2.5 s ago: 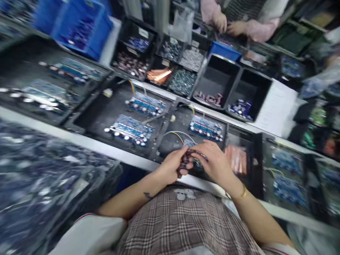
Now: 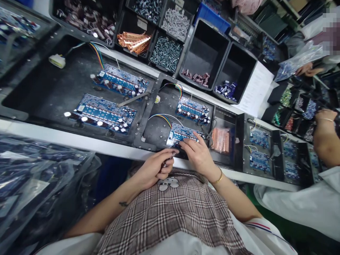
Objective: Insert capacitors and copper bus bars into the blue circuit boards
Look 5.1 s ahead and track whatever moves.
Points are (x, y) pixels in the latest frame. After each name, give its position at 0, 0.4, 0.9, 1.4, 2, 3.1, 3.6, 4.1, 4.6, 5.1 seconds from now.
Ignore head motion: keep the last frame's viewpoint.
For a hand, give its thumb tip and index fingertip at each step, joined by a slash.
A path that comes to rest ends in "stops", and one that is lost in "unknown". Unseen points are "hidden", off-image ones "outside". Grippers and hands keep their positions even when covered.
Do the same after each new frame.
handful of brown capacitors: hidden hidden hidden hidden hidden (210, 76) (206, 78) (222, 109) (240, 146) (239, 149)
left hand: (175, 154)/(177, 154) (171, 152)/(178, 155) (173, 154)/(179, 157) (171, 152)/(174, 161) (173, 167)/(178, 163) (213, 83)/(211, 77) (210, 83)/(208, 78) unknown
right hand: (185, 151)/(178, 145) (186, 150)/(179, 144) (186, 151)/(178, 142) (181, 156)/(174, 146) (176, 145)/(171, 143) (247, 158)/(245, 156) (241, 152)/(239, 148) (253, 135)/(248, 133) (253, 136)/(247, 133) (249, 140)/(244, 135)

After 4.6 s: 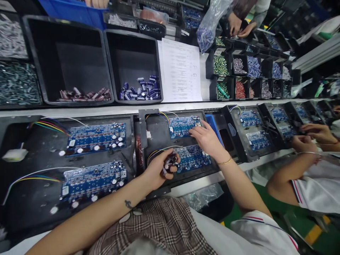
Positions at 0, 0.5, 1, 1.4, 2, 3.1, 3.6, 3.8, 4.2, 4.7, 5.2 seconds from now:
handful of brown capacitors: (170, 164) (163, 172) (160, 165) (160, 164) (165, 164) (184, 194) (184, 195) (183, 197) (180, 205) (168, 197) (170, 190)
left hand: (176, 150)/(179, 158) (171, 150)/(172, 168) (169, 150)/(175, 151) (166, 146)/(167, 154) (166, 155)/(171, 153) (188, 181)/(195, 182) (190, 182)/(189, 183) (187, 186)/(188, 185) (186, 196)/(190, 192) (173, 180)/(174, 192) (172, 181)/(171, 176)
right hand: (193, 134)/(188, 133) (175, 151)/(169, 147) (177, 135)/(178, 133) (174, 142)/(172, 134) (169, 137)/(167, 136) (199, 168)/(194, 166) (197, 176)/(190, 169) (192, 183)/(186, 177) (188, 173)/(183, 171) (187, 178)/(179, 173) (175, 193)/(172, 188)

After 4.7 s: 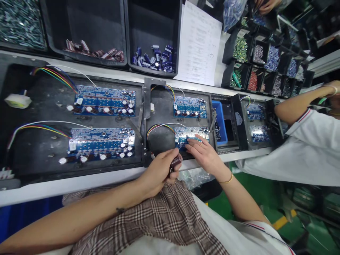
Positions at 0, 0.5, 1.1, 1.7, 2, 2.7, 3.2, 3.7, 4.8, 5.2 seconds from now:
handful of brown capacitors: (175, 164) (177, 157) hidden hidden hidden hidden hidden hidden hidden hidden
handful of dark blue capacitors: hidden hidden hidden hidden (161, 59) (161, 61) (150, 30) (175, 144) (194, 124) (195, 125)
left hand: (180, 150)/(180, 160) (181, 148)/(178, 146) (130, 70)/(125, 65) (170, 61)/(162, 52) (166, 64)/(162, 58) (164, 63)/(161, 63) (161, 14)/(165, 29) (191, 134)/(191, 136) (201, 116)/(207, 119) (201, 112)/(203, 121)
right hand: (191, 153)/(184, 148) (183, 160)/(181, 154) (184, 150)/(179, 149) (185, 151)/(177, 148) (184, 153)/(175, 148) (173, 71)/(168, 68) (199, 81)/(193, 72) (207, 109)/(203, 107) (209, 107)/(201, 108) (207, 114)/(202, 109)

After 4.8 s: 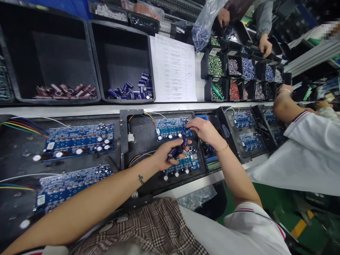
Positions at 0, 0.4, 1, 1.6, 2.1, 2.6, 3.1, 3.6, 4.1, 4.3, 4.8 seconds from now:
handful of dark blue capacitors: (177, 151) (178, 152) (179, 153) (179, 154) (178, 152) (179, 156) (176, 160) hidden hidden hidden (69, 223)
black tray with two blue circuit boards: (162, 150) (162, 150) (162, 150) (162, 150) (162, 150) (162, 150) (162, 150) (163, 151) (137, 155) (108, 162) (60, 180)
left hand: (184, 141)/(190, 143) (183, 137)/(186, 147) (189, 142)/(189, 145) (191, 150)/(192, 147) (189, 142)/(190, 141) (193, 151)/(192, 149) (185, 150)/(187, 156) (159, 173)/(161, 171) (127, 184)/(130, 181) (88, 193)/(97, 190) (79, 200)/(90, 196)
right hand: (192, 127)/(185, 129) (189, 138)/(184, 133) (192, 136)/(184, 133) (195, 133)/(191, 131) (192, 129)/(190, 128) (195, 146)/(191, 146) (199, 139)/(195, 136) (195, 134)/(195, 132) (175, 137)/(174, 136) (151, 145)/(150, 144) (104, 188)/(95, 175)

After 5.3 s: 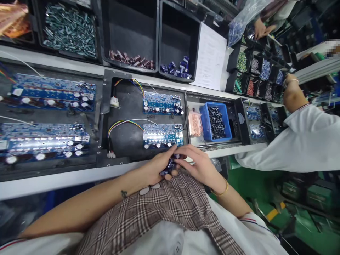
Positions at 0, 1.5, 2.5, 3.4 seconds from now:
handful of dark blue capacitors: (170, 165) (169, 165) (178, 161) (180, 135)
left hand: (178, 147)/(178, 160) (179, 156)/(182, 156) (178, 156)/(184, 156) (196, 122)/(187, 128)
right hand: (180, 157)/(175, 150) (183, 145)/(177, 142) (187, 141)/(181, 138) (198, 137)/(195, 129)

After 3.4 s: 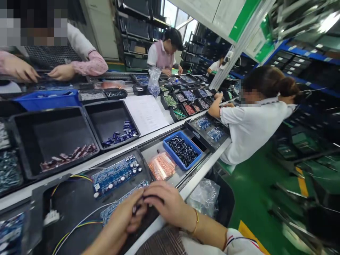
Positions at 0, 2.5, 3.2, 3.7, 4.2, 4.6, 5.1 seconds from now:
bunch of copper bus bars: hidden hidden (88, 214) (45, 221) (58, 215) (53, 220) (54, 226)
right hand: (147, 202)/(141, 196) (159, 208)/(153, 207) (98, 210)/(100, 210) (109, 178)/(109, 181) (80, 203)/(83, 200) (110, 182)/(108, 186) (114, 183)/(112, 189)

